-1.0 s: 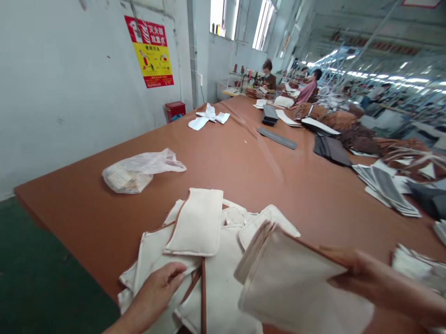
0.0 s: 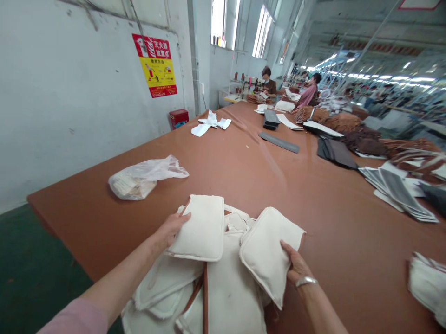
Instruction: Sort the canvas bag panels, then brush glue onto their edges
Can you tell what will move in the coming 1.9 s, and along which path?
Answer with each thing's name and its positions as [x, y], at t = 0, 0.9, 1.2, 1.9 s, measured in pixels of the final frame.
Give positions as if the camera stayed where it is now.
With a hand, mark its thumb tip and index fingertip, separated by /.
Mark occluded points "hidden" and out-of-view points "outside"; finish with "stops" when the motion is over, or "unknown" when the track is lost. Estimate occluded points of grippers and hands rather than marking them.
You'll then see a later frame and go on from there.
stack of cream canvas panels with brown trim: [269, 257] outside outside outside
cream canvas panel: [231, 289] [231, 289] outside hidden
left hand: [197, 214]/[195, 217] outside [231, 303]/[223, 291] outside
right hand: [279, 242]/[278, 241] outside/[332, 325] outside outside

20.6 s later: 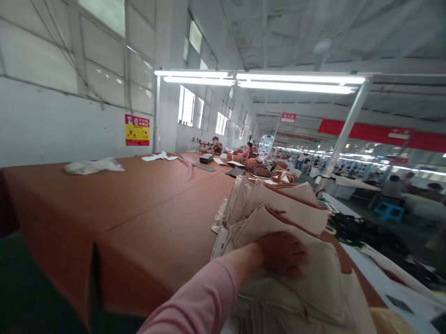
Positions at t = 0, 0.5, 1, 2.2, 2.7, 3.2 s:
left hand: [305, 279]/[310, 262] [300, 274]/[303, 265] [291, 269]/[286, 265] unknown

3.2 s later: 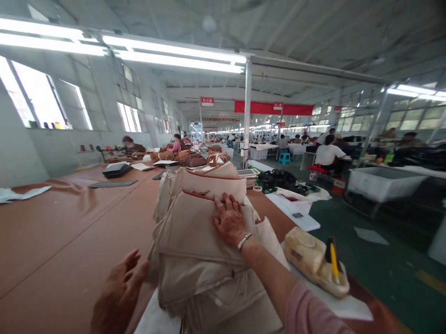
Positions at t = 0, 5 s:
yellowed plastic glue container with brush: [314, 262] [309, 247]
dark cone-shaped glue bottle: [330, 250] [307, 219]
left hand: [143, 267]/[137, 257] [303, 246]/[307, 245]
right hand: [214, 219]/[217, 199] [302, 212]/[303, 212]

